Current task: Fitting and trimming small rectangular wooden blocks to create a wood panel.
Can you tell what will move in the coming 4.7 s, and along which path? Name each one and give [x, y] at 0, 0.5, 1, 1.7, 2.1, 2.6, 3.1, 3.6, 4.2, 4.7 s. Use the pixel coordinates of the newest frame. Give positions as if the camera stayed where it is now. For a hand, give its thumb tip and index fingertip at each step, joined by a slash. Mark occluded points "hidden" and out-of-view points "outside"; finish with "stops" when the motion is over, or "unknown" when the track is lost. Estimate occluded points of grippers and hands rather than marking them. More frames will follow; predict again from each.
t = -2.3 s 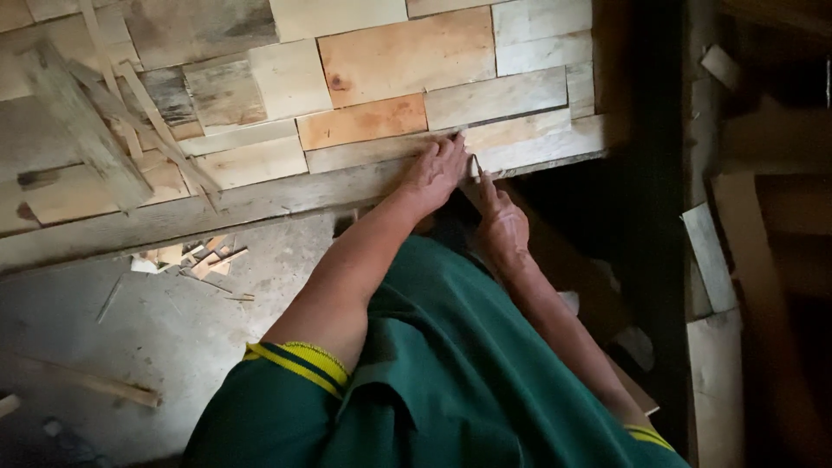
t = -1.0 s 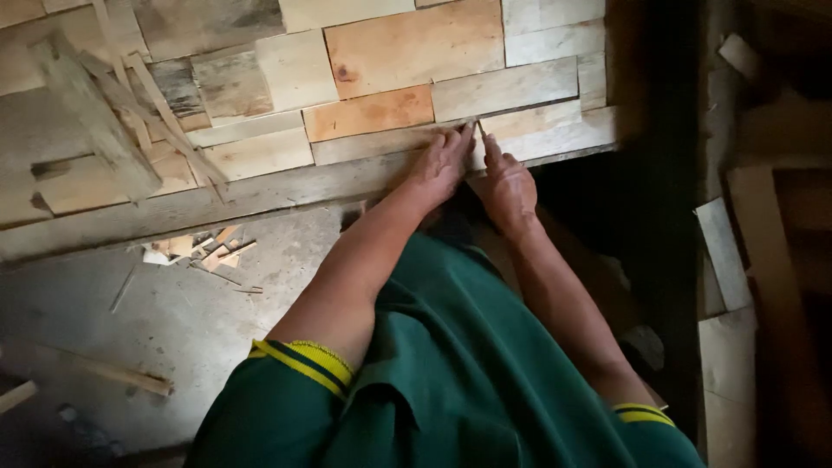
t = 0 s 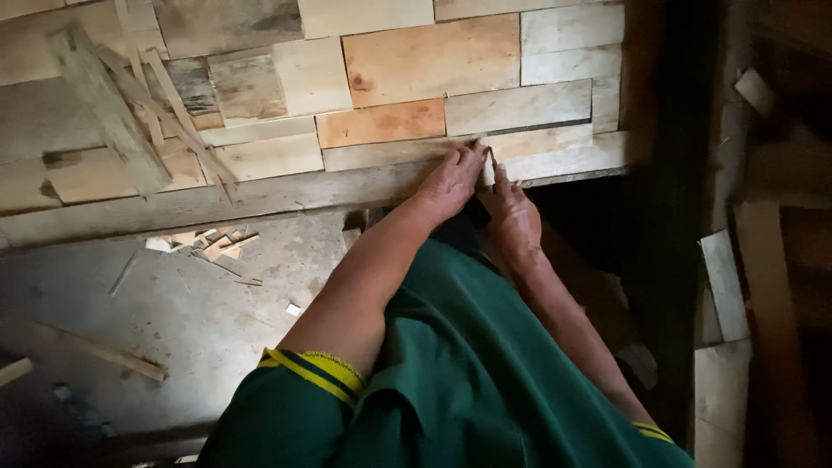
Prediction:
red utility knife: [494, 162] [496, 159] [496, 173] [499, 144] [498, 148] [493, 148] [493, 151] [490, 156] [499, 163] [498, 179]
thin pale wood strip: [538, 142] [540, 138] [540, 144] [545, 134] [544, 136] [541, 137] [541, 139] [540, 149] [545, 150] [543, 163]
left hand: [465, 179]/[482, 148] [466, 181]/[482, 150] [466, 178]/[483, 150] [471, 170]/[485, 145] [468, 174]/[483, 143] [467, 171]/[481, 143] [474, 172]/[484, 140] [466, 172]/[479, 141] [472, 174]/[484, 153] [458, 164]/[455, 152]
right hand: [492, 211]/[502, 166] [475, 217]/[485, 174] [488, 222]/[502, 175] [480, 183]/[506, 149] [489, 190]/[508, 150] [486, 185]/[502, 148] [497, 183]/[501, 151] [494, 191]/[501, 160] [494, 196]/[506, 167] [501, 218]/[505, 187]

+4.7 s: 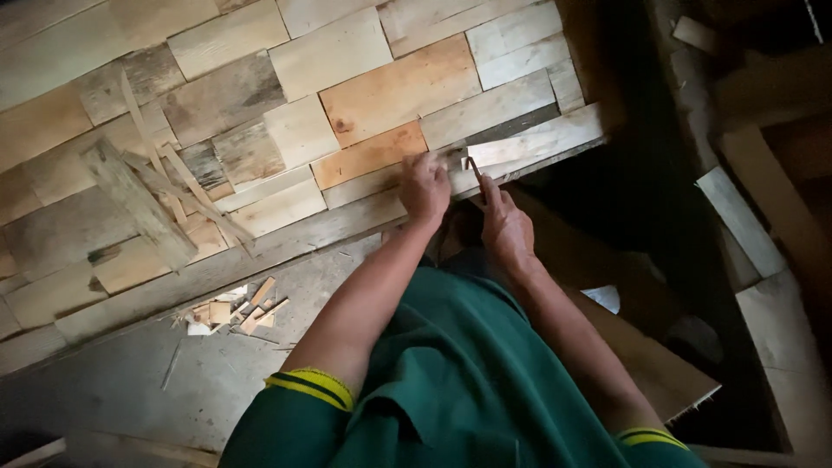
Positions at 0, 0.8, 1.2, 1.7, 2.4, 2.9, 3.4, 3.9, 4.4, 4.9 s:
red utility knife: [477, 173] [489, 193] [566, 148] [558, 127] [523, 130] [588, 152] [569, 148] [569, 144] [564, 149] [570, 155]
thin pale wood strip: [516, 148] [500, 142] [515, 144] [509, 127] [478, 137] [544, 145] [530, 145] [525, 145] [524, 145] [531, 148]
left hand: [438, 167]/[433, 156] [446, 163]/[446, 161] [452, 169]/[453, 171] [453, 163]/[457, 165] [415, 165]/[414, 168] [350, 182]/[347, 173] [422, 176]/[420, 178] [419, 177]/[424, 172] [451, 170]/[455, 167] [483, 164]/[486, 153]
right hand: [488, 209]/[485, 179] [480, 207]/[485, 199] [531, 143]/[549, 143] [523, 119]/[541, 125] [479, 140]/[498, 134] [558, 146]/[569, 145] [541, 148]/[549, 151] [537, 145]/[545, 150] [537, 144]/[542, 150] [543, 149]/[545, 155]

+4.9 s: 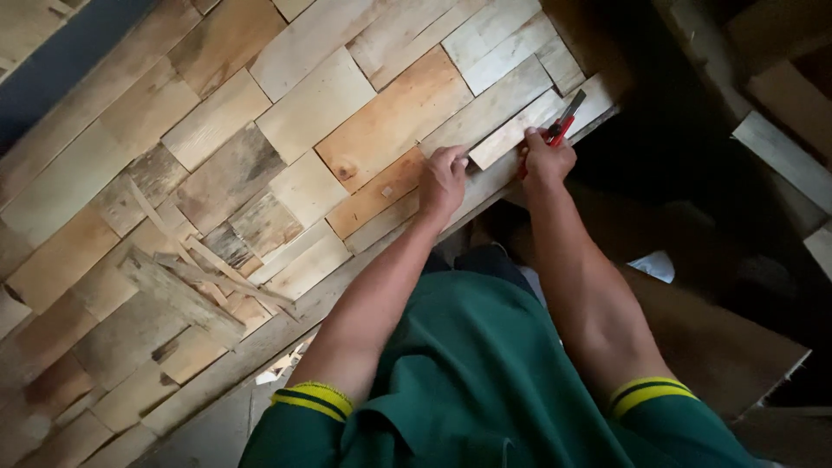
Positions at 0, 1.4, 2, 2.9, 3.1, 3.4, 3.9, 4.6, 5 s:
red utility knife: [559, 127] [456, 185] [425, 120] [418, 95] [417, 95] [417, 97] [421, 111] [429, 136] [433, 146]
thin pale wood strip: [516, 130] [409, 125] [418, 124] stops
left hand: [464, 161]/[465, 150] [411, 170]/[402, 168] [425, 170]/[417, 166] [421, 168]/[420, 139] [419, 167]/[421, 138] [421, 171]/[419, 136] [423, 169]/[424, 138] [422, 160]/[420, 132] [420, 161]/[420, 133]
right hand: [530, 128]/[533, 133] [452, 210]/[455, 197] [423, 145]/[429, 107] [418, 132]/[423, 89] [421, 131]/[423, 89] [421, 131]/[421, 90] [421, 140]/[425, 106] [430, 168]/[432, 133] [445, 176]/[434, 141]

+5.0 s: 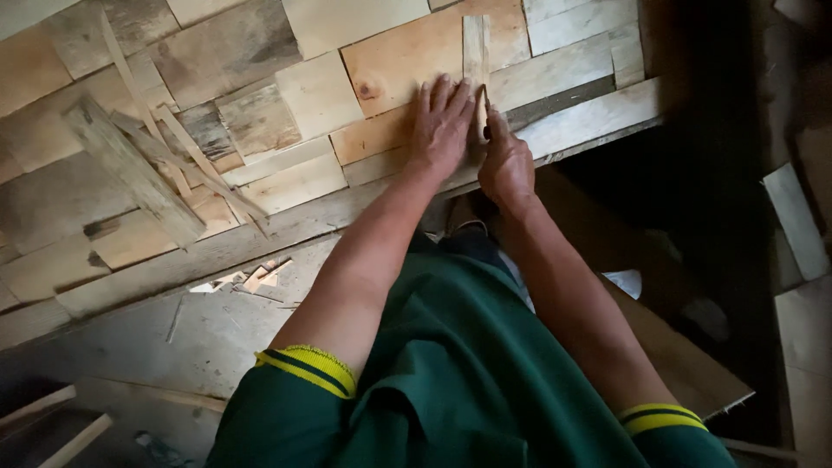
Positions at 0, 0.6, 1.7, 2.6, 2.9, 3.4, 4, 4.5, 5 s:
red utility knife: [487, 109] [488, 123] [485, 122] [486, 142] [489, 149] [492, 156] [507, 170] [503, 74] [500, 58]
left hand: [464, 122]/[472, 93] [465, 118]/[470, 98] [472, 99]/[477, 83] [468, 113]/[478, 81] [468, 122]/[479, 89] [474, 130]/[482, 87] [473, 136]/[480, 79] [466, 115]/[459, 110] [464, 117]/[455, 108]
right hand: [490, 145]/[491, 104] [496, 154]/[489, 121] [494, 153]/[483, 116] [496, 175]/[486, 134] [498, 177]/[488, 143] [500, 191]/[490, 152] [508, 196]/[509, 175] [484, 101]/[500, 94] [478, 80]/[485, 76]

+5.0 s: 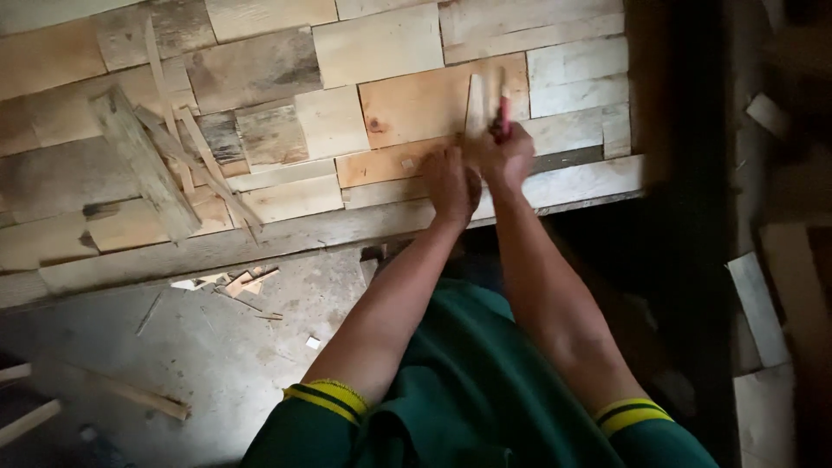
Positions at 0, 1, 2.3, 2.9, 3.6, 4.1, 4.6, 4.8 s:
red utility knife: [503, 116] [600, 219] [619, 162] [622, 157] [585, 161] [474, 139] [464, 118] [465, 115]
thin pale wood strip: [474, 124] [517, 154] [537, 166] [530, 154] [449, 137] stops
left hand: [466, 164]/[458, 155] [479, 161]/[484, 157] [498, 162]/[507, 162] [492, 160]/[497, 157] [441, 168]/[433, 160] [441, 175]/[439, 169] [447, 169]/[455, 133] [446, 170]/[455, 136]
right hand: [482, 132]/[488, 129] [583, 228]/[588, 222] [588, 167]/[594, 171] [590, 164]/[602, 166] [565, 171]/[567, 166] [475, 163]/[485, 127] [452, 145]/[473, 113] [454, 145]/[475, 110]

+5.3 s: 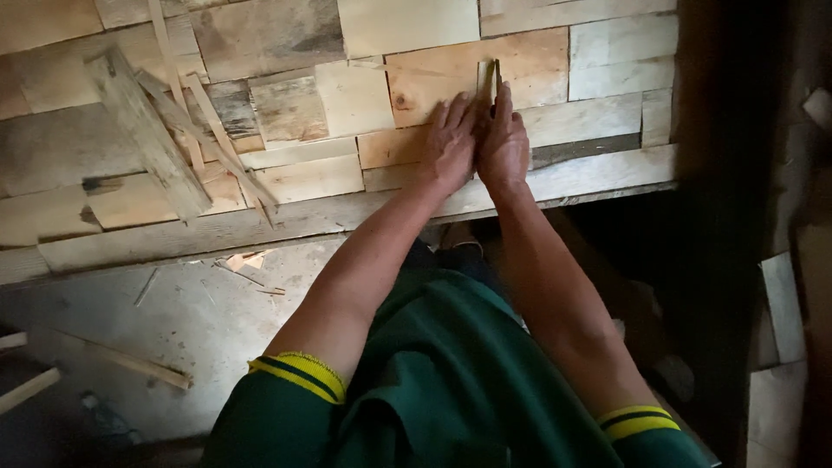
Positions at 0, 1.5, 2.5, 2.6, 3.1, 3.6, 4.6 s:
red utility knife: [498, 83] [502, 96] [504, 119] [504, 122] [502, 142] [502, 148] [508, 162]
right hand: [483, 118]/[510, 80] [487, 128]/[510, 89] [503, 159]/[508, 117] [504, 162]/[509, 118] [505, 179]/[507, 136] [508, 186]/[506, 143] [517, 202]/[510, 162]

